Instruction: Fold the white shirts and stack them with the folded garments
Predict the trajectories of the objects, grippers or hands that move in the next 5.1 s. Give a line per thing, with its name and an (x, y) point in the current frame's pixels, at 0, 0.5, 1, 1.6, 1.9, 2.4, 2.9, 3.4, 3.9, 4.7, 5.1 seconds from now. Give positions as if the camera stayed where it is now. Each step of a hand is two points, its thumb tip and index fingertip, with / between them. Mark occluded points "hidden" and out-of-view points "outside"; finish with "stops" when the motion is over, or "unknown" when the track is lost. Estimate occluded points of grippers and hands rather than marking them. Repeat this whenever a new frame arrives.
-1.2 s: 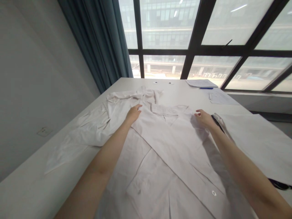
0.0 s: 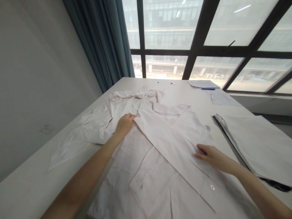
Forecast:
left hand: (133, 121)/(136, 117) (127, 120)/(135, 115) (126, 119)/(131, 120) (139, 116)/(136, 116) (137, 113)/(135, 113) (140, 116)/(139, 112) (132, 112)/(135, 109) (136, 119)/(137, 113) (131, 116)/(135, 115) (136, 111)/(143, 107) (138, 109)/(143, 104)
right hand: (194, 154)/(200, 155) (199, 161)/(197, 156) (209, 172)/(195, 160) (197, 151)/(196, 153) (185, 134)/(181, 130) (183, 135)/(180, 129) (183, 134)/(180, 129) (180, 141)/(175, 137) (176, 143)/(173, 139) (178, 141)/(174, 138) (184, 135)/(180, 130)

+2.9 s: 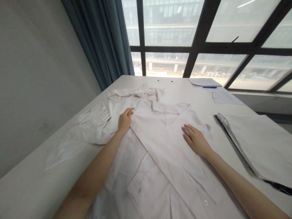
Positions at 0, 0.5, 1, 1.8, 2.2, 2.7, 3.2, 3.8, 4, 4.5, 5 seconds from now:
left hand: (131, 111)/(134, 108) (135, 119)/(136, 113) (130, 115)/(134, 114) (135, 110)/(142, 106) (137, 109)/(142, 103) (152, 118)/(149, 111) (153, 118)/(149, 111) (134, 116)/(134, 115) (138, 117)/(139, 116) (137, 118)/(137, 117) (133, 114)/(132, 116)
right hand: (184, 135)/(181, 129) (181, 142)/(176, 138) (177, 144)/(173, 140) (178, 142)/(174, 138) (185, 136)/(181, 130) (185, 137)/(181, 130) (179, 115)/(180, 110) (182, 114)/(182, 111) (171, 110)/(167, 105) (143, 110)/(136, 109) (147, 102)/(144, 100)

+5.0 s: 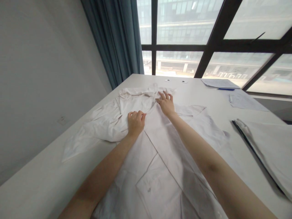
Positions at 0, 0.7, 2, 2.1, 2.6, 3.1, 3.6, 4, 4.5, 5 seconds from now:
left hand: (145, 114)/(144, 116) (146, 119)/(147, 116) (156, 123)/(157, 117) (167, 128)/(167, 120) (161, 121)/(157, 112) (161, 121)/(157, 112) (161, 121)/(157, 112) (162, 123)/(164, 118) (166, 132)/(163, 121) (156, 125)/(157, 120)
right hand: (159, 102)/(156, 100) (153, 116)/(149, 109) (189, 177)/(182, 159) (189, 177)/(182, 159) (191, 183)/(184, 162) (169, 152)/(166, 139) (178, 195)/(170, 170) (188, 169)/(181, 155) (192, 176)/(189, 156) (201, 178)/(194, 160)

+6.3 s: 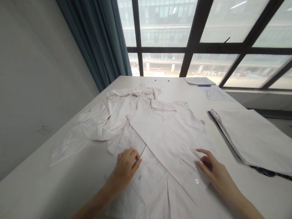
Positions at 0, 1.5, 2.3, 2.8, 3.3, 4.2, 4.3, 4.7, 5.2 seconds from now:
white collared shirt: (162, 148) (162, 148) (162, 148) (164, 146) (165, 145) (165, 163) (165, 163) (165, 160) (164, 143)
left hand: (139, 158)/(138, 161) (163, 150)/(160, 153) (142, 119)/(141, 113) (141, 107)/(138, 104) (146, 100)/(144, 97) (112, 145)/(118, 149) (113, 137)/(120, 139) (124, 126)/(130, 125) (130, 114)/(130, 111)
right hand: (198, 161)/(196, 153) (187, 177)/(177, 165) (188, 179)/(178, 165) (198, 115)/(197, 112) unknown

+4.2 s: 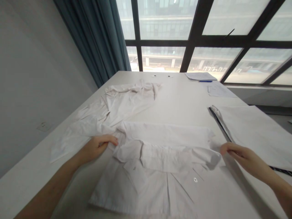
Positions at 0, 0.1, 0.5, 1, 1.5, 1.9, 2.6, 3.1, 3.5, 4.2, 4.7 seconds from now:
white collared shirt: (165, 159) (165, 159) (165, 156) (165, 139) (166, 140) (165, 143) stops
left hand: (112, 143)/(118, 146) (112, 135)/(120, 136) (123, 122)/(130, 122) (129, 110)/(129, 107) (135, 135)/(136, 125) (120, 150)/(127, 147) (132, 169)/(140, 164) (120, 148)/(121, 141) (120, 149)/(123, 142) (122, 155)/(128, 148) (121, 156)/(127, 151)
right hand: (223, 150)/(221, 154) (222, 144)/(217, 144) (203, 130)/(202, 127) (206, 115)/(206, 113) (204, 138)/(201, 129) (216, 161)/(212, 159) (196, 179)/(191, 175) (208, 153)/(209, 146) (210, 156)/(212, 149) (212, 159)/(218, 154) (211, 163)/(218, 161)

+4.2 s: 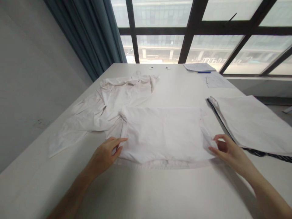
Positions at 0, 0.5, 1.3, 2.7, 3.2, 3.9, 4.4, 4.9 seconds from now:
white collared shirt: (163, 136) (163, 136) (163, 137) (164, 146) stops
left hand: (121, 146)/(127, 140) (121, 147)/(126, 143) (137, 164)/(139, 166) (148, 158)/(153, 146) (151, 125)/(151, 115) (116, 112)/(118, 108) (125, 117)/(125, 107) (122, 120)/(126, 110)
right hand: (208, 146)/(213, 142) (207, 150)/(213, 148) (190, 165)/(191, 170) (185, 157)/(177, 154) (168, 125)/(165, 116) (204, 115)/(205, 110) (204, 115)/(204, 110) (203, 116)/(205, 107)

